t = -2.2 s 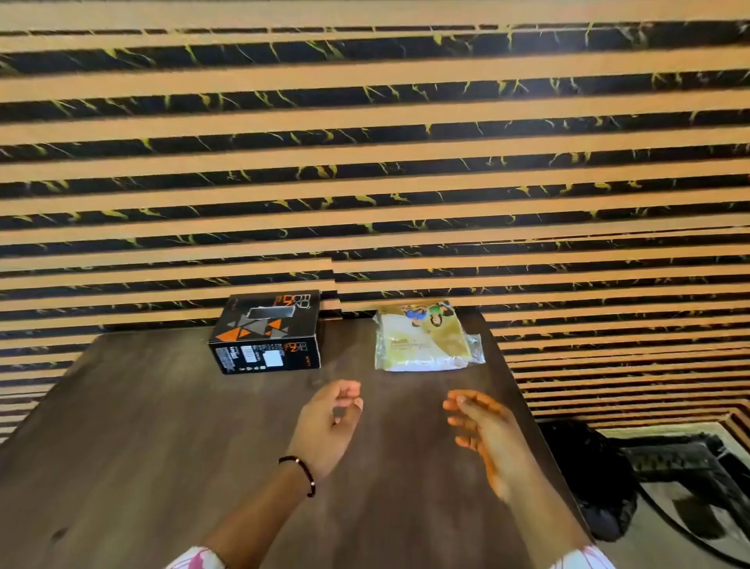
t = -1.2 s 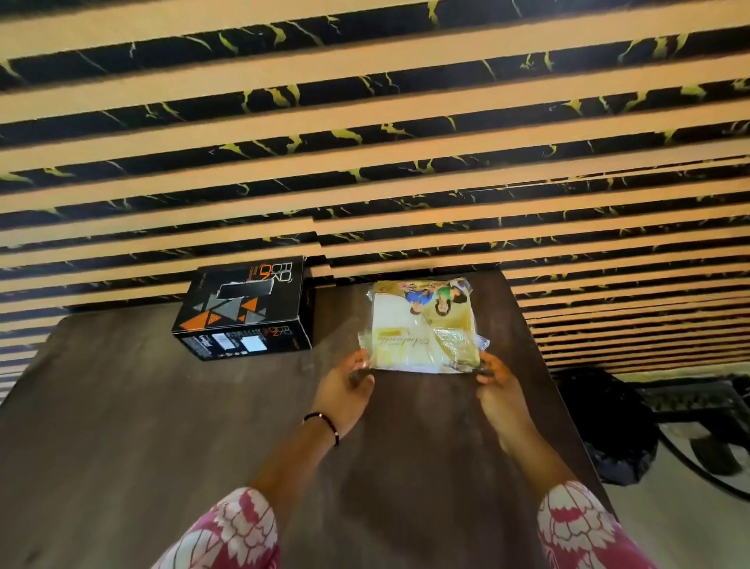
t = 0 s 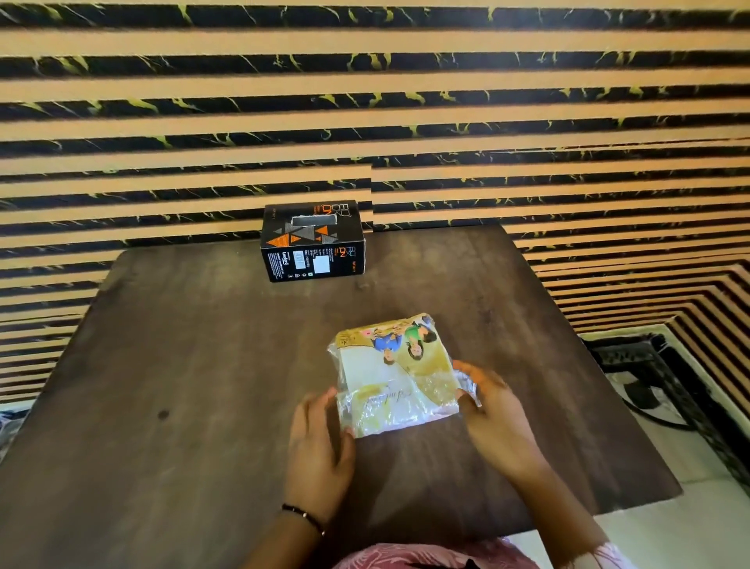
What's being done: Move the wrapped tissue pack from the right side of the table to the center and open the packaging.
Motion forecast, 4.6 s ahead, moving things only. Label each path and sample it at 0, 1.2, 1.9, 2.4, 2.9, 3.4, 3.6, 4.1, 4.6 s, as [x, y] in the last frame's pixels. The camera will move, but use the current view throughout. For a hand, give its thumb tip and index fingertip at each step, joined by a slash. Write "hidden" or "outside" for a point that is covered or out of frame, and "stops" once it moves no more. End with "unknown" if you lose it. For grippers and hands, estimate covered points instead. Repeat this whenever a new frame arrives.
clear and gold plastic tissue wrapper: [396, 375] [390, 364] [393, 349] [395, 363] [395, 367] [406, 382] [408, 386] [412, 366] [411, 355]
stack of white tissues with orange border: [395, 378] [390, 369] [390, 350] [388, 355] [388, 361] [402, 376] [404, 381] [411, 365] [410, 356]
left hand: [348, 424]/[338, 388] [401, 416]/[383, 375] [399, 388]/[374, 337] [431, 439]/[428, 392] [411, 424]/[407, 413] [408, 394]/[409, 392] [401, 397]/[400, 403] [406, 362]/[404, 365] [429, 359]/[432, 360]
right hand: [458, 391]/[448, 362] [407, 360]/[400, 345] [434, 412]/[429, 414] [440, 451]/[440, 455] [441, 432]/[460, 455] [451, 435]/[477, 469] [470, 422]/[470, 449] [439, 398]/[429, 405] [430, 409]/[424, 402]

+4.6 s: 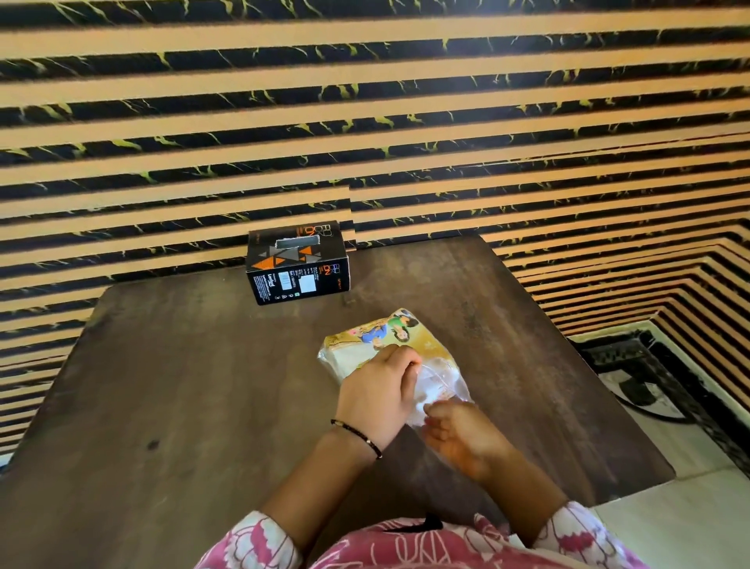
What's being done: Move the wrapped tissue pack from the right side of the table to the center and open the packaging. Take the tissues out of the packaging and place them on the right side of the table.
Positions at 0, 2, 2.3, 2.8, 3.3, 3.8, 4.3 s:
clear and gold plastic tissue wrapper: [396, 358] [414, 398] [408, 404] [366, 391] [359, 402] [352, 395] [347, 396]
stack of white tissues with orange border: [396, 359] [404, 397] [399, 402] [426, 389] [479, 382] [512, 371] [517, 373]
left hand: [413, 360]/[417, 361] [347, 359]/[332, 342] [328, 374]/[335, 376] [314, 391]/[293, 357] [370, 427]/[346, 384] [326, 411]/[321, 403] [365, 421]/[366, 371]
right hand: [421, 412]/[414, 405] [435, 390]/[426, 374] [433, 365]/[429, 364] [455, 382]/[451, 354] [501, 384]/[498, 363] [527, 383]/[542, 391] [381, 415]/[393, 372]

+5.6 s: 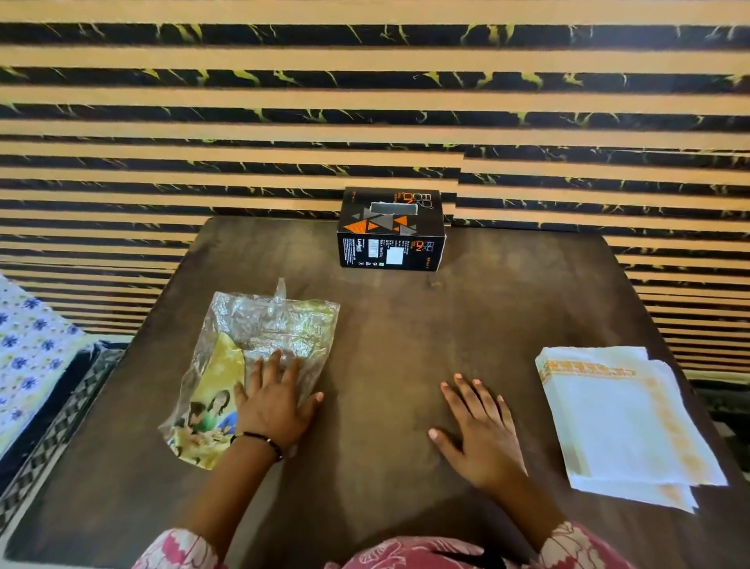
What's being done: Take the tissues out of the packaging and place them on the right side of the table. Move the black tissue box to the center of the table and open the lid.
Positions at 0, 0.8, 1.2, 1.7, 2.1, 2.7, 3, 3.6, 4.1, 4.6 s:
black tissue box with orange triangles: [391, 229] [393, 228] [409, 283] [439, 391] [431, 391] [432, 394] [428, 393] [407, 383] [400, 373] [400, 378]
left hand: [321, 388]/[297, 351] [404, 258]/[402, 214] [413, 310]/[423, 269] [468, 383]/[459, 340] [486, 403]/[461, 341] [486, 397]/[463, 340] [487, 397]/[463, 340] [459, 390]/[440, 335] [482, 378]/[431, 320] [513, 399]/[456, 328]
right hand: [432, 427]/[444, 382] [451, 417]/[446, 374] [455, 409]/[458, 374] [517, 382]/[511, 362] [504, 379]/[495, 355] [511, 344]/[502, 330] [533, 375]/[528, 335] [504, 436]/[513, 387] [501, 412]/[499, 366] [494, 430]/[472, 443]

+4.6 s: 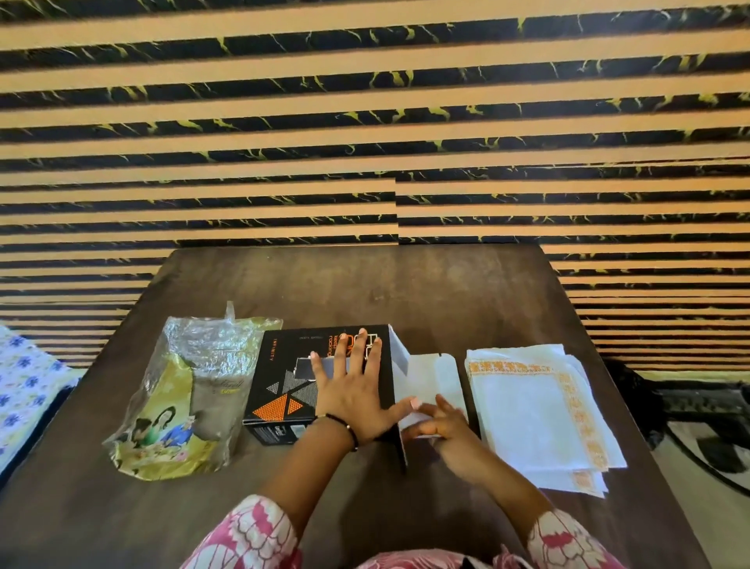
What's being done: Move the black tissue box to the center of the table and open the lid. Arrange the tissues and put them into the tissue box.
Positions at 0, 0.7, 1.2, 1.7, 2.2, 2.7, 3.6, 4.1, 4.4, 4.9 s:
stack of white tissues with orange border: [543, 414] [543, 414] [543, 414] [543, 414] [543, 414] [539, 411] [459, 313] [446, 353] [438, 376] [456, 386]
black tissue box with orange triangles: [320, 382] [329, 389] [332, 384] [328, 377] [336, 382] [339, 394] [329, 397] stops
left hand: [418, 395]/[376, 334] [391, 435]/[379, 344] [380, 430]/[382, 345] [412, 441]/[385, 343] [412, 399]/[385, 340] [411, 401]/[385, 340] [399, 322]/[464, 360] unknown
right hand: [419, 430]/[394, 442] [428, 428]/[408, 399] [405, 382]/[403, 356] [393, 363]/[384, 327] [458, 377]/[456, 351] [504, 502]/[517, 417] [487, 373]/[487, 319] [535, 390]/[495, 340] [536, 360]/[458, 354] [518, 366]/[475, 353]

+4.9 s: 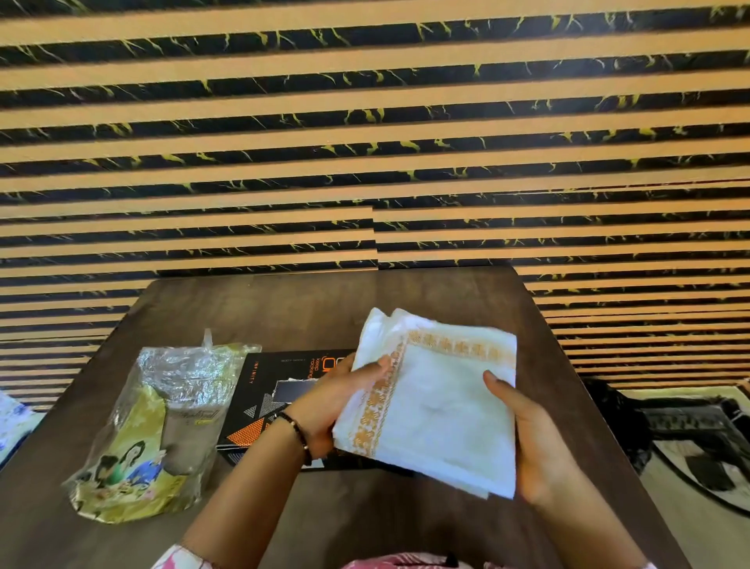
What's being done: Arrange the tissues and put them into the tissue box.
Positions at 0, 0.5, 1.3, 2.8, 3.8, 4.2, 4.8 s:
stack of white tissues with orange border: [431, 401] [451, 405] [440, 398] [452, 396] [444, 408] [447, 443] [433, 411]
black tissue box with orange triangles: [293, 406] [293, 406] [293, 406] [293, 406] [293, 406] [311, 404] [308, 406]
left hand: [391, 365]/[406, 361] [408, 404]/[412, 370] [403, 386]/[404, 371] [426, 374]/[414, 348] [385, 418]/[350, 361] [380, 430]/[353, 367] [383, 445]/[371, 371]
right hand: [486, 374]/[447, 366] [499, 394]/[461, 369] [472, 385]/[486, 359] [482, 423]/[480, 406] [475, 406]/[471, 382] [484, 432]/[468, 423] [457, 409]/[448, 385]

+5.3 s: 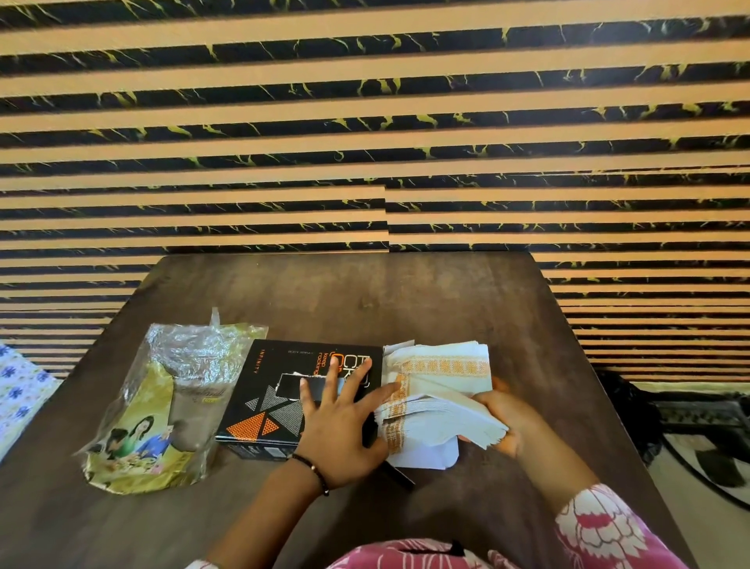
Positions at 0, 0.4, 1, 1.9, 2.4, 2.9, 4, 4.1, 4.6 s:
stack of white tissues with orange border: [437, 400] [441, 400] [432, 403] [409, 418] [415, 414] [400, 415] hidden hidden hidden
black tissue box with orange triangles: [304, 398] [302, 397] [303, 397] [301, 404] [306, 409] [308, 412] [318, 419] stops
left hand: [387, 441]/[398, 381] [387, 436]/[394, 412] [390, 419]/[388, 414] [385, 432]/[371, 363] [394, 439]/[378, 361] [402, 427]/[381, 365] [388, 418]/[363, 359] [390, 417]/[364, 359] [427, 429]/[400, 352]
right hand: [460, 397]/[451, 375] [463, 402]/[453, 380] [454, 408]/[453, 378] [416, 418]/[414, 385] [435, 415]/[431, 410] [413, 423]/[404, 415] [436, 507]/[411, 443] [422, 509]/[404, 443] [408, 436]/[415, 428]

